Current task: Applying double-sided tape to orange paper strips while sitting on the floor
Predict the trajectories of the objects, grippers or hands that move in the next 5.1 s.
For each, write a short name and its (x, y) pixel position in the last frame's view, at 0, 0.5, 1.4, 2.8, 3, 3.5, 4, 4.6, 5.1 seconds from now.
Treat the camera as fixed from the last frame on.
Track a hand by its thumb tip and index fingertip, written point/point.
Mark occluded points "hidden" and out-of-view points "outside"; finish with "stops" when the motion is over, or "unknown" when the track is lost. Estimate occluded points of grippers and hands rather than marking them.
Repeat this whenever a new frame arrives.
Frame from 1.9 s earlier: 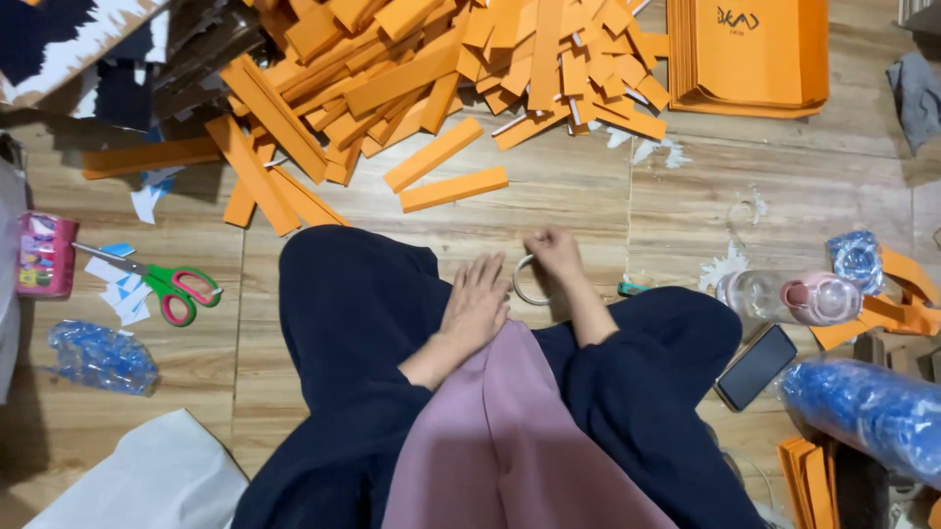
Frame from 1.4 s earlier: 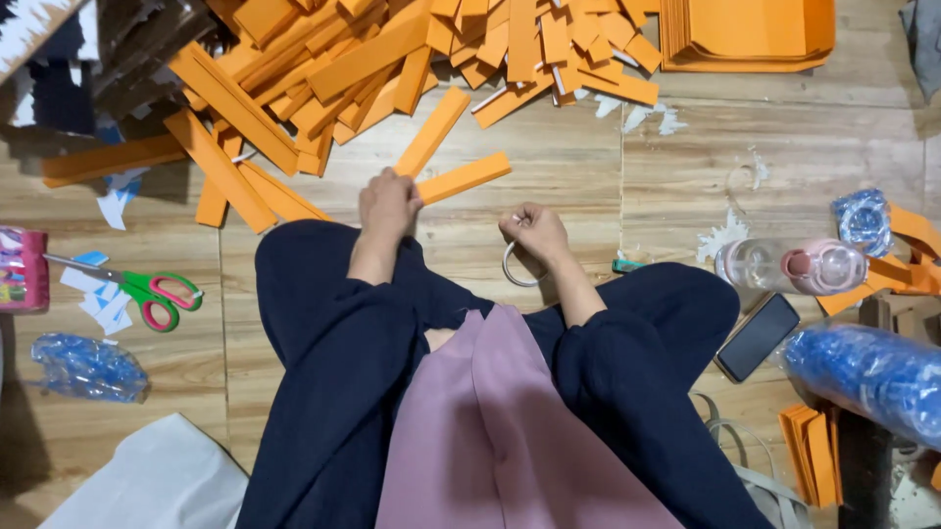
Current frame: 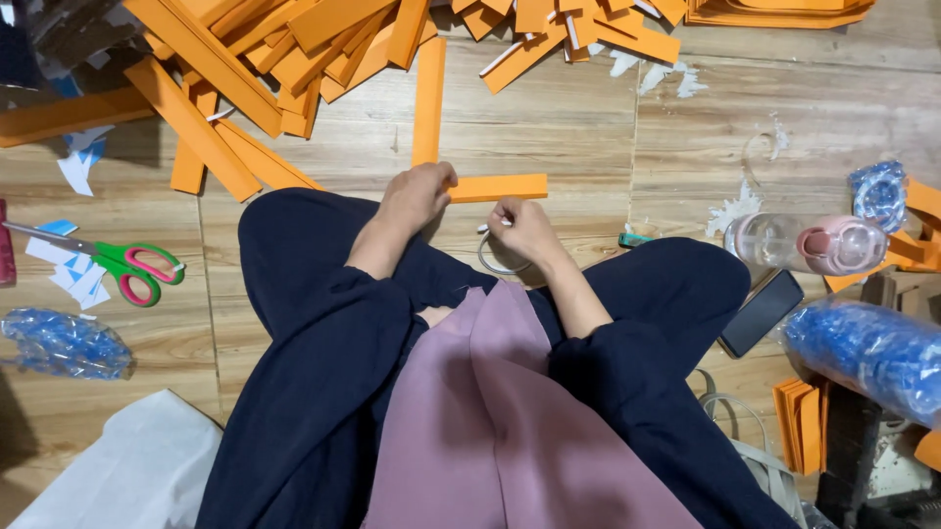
roll of double-sided tape: (503, 250) (472, 244) (469, 246) (578, 214) (573, 218) (574, 224) (572, 223) (570, 222) (554, 225)
left hand: (447, 196)/(450, 182) (433, 195)/(434, 189) (434, 198)/(435, 195) (429, 189)/(432, 183) (427, 191)/(431, 183) (423, 188)/(427, 181) (421, 190)/(425, 184) (423, 186)/(427, 184) (509, 217)/(518, 177)
right hand: (488, 220)/(492, 222) (451, 214)/(457, 212) (451, 209)/(455, 213) (547, 188)/(555, 185) (548, 189)/(557, 187) (553, 188)/(558, 183) (554, 187)/(557, 183) (553, 185)/(555, 183) (546, 181)/(549, 183)

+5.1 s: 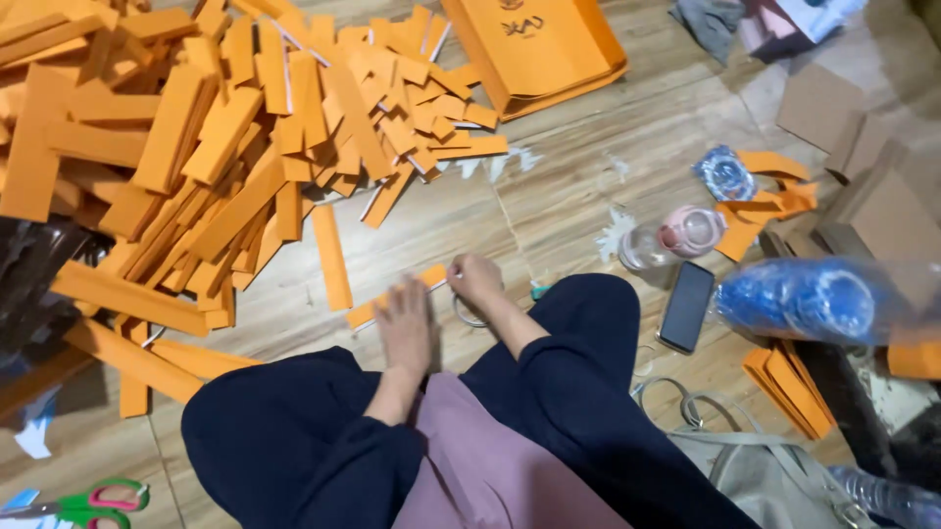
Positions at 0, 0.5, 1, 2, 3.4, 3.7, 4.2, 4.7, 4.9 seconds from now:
roll of double-sided tape: (473, 307) (473, 312) (475, 311) hidden (456, 335) (461, 316) (459, 265) (453, 343) (456, 340)
orange paper strip: (397, 295) (395, 303) (391, 313) (391, 318) (422, 194) stops
orange paper strip: (331, 257) (331, 257) (331, 257) (331, 257) (414, 281) (415, 282) (423, 273) (425, 280) (423, 282)
left hand: (422, 319)/(415, 285) (434, 351)/(385, 317) (468, 342)/(438, 295) (427, 342)/(406, 290) (376, 320)/(383, 316) (376, 327)/(384, 321) (384, 325)/(399, 311) (383, 320)/(393, 310) (382, 316)/(385, 306)
right hand: (450, 276)/(454, 276) (447, 287)/(450, 285) (445, 291)/(445, 290) (429, 321)/(430, 295) (436, 319)/(438, 295) (451, 284)/(475, 257) (461, 223)/(461, 220) (434, 317)/(440, 319) (439, 314)/(445, 317)

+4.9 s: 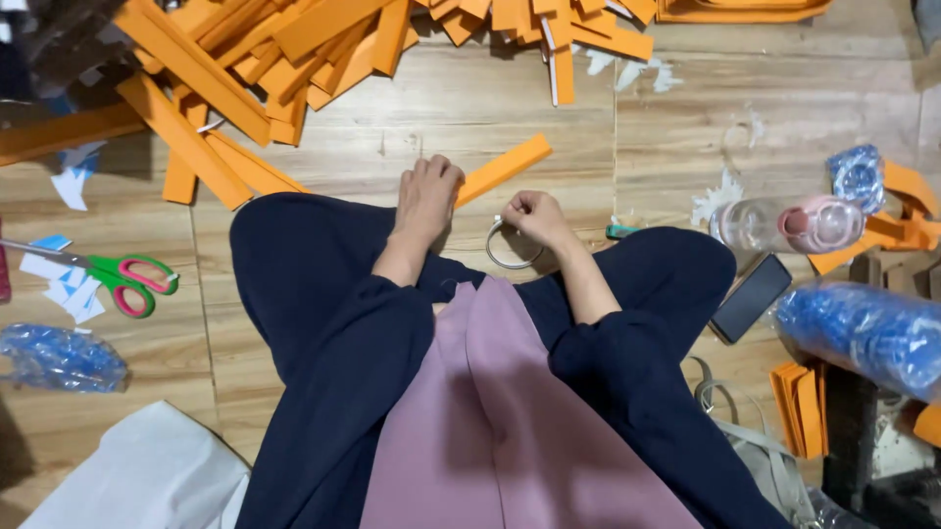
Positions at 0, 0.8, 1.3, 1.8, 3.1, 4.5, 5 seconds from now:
roll of double-sided tape: (513, 244) (488, 235) (482, 235) (480, 236) (503, 222) (597, 193) (597, 195)
right hand: (506, 210)/(510, 216) (468, 203)/(470, 200) (464, 202)/(464, 199) (464, 201)/(466, 199) (474, 197)/(473, 182) (565, 176)/(572, 173) (569, 173)/(572, 173)

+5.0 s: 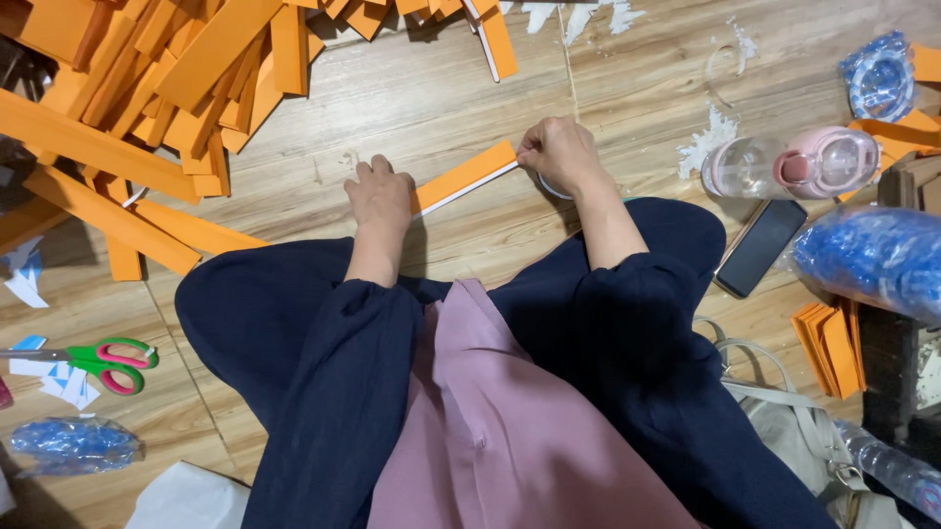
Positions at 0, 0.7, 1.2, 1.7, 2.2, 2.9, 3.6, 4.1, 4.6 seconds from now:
roll of double-sided tape: (559, 176) (558, 178) (557, 179) (551, 188) (534, 203) (518, 233) (505, 214) (514, 209) (522, 215)
orange paper strip: (463, 176) (462, 176) (462, 175) (458, 171) (420, 192) (345, 173) outside stops
orange paper strip: (218, 49) (218, 49) (218, 49) (218, 49) (218, 49) (218, 49) (228, 34) (279, 104) (420, 152)
orange paper strip: hidden hidden hidden hidden hidden hidden hidden (280, 109) (422, 157)
left hand: (394, 195)/(408, 191) (395, 197)/(408, 191) (394, 196)/(407, 191) (405, 195)/(407, 178) (496, 240)/(476, 182) (401, 181)/(390, 174) (210, 94)/(164, 73) (196, 147)/(209, 163) (405, 224)/(384, 195)
right hand: (523, 158)/(527, 158) (522, 158)/(526, 156) (520, 157)/(526, 155) (514, 156)/(520, 158) (483, 181)/(489, 178) (473, 214)/(488, 205) (461, 189)/(477, 191) (476, 184)/(488, 177) (486, 190)/(501, 157)

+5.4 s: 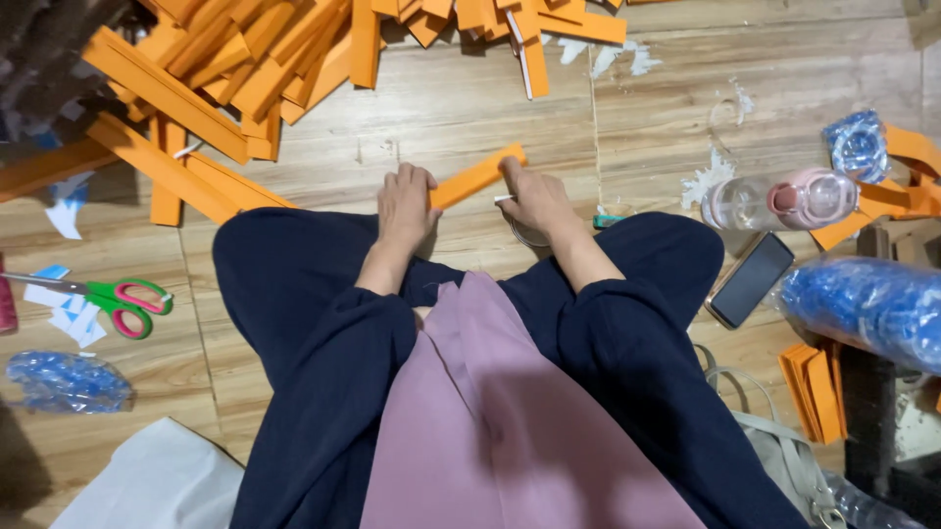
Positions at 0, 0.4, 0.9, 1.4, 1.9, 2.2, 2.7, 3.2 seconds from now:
orange paper strip: (476, 175) (476, 188) (472, 191) (432, 175) (376, 140) stops
orange paper strip: (478, 178) (478, 191) (476, 197) (454, 208) (465, 198) stops
left hand: (439, 212)/(431, 188) (443, 224)/(434, 205) (439, 215)/(433, 215) (396, 190)/(391, 194) (438, 214)/(419, 188) (448, 224)/(431, 198) (445, 226)/(431, 204) (436, 202)/(431, 202)

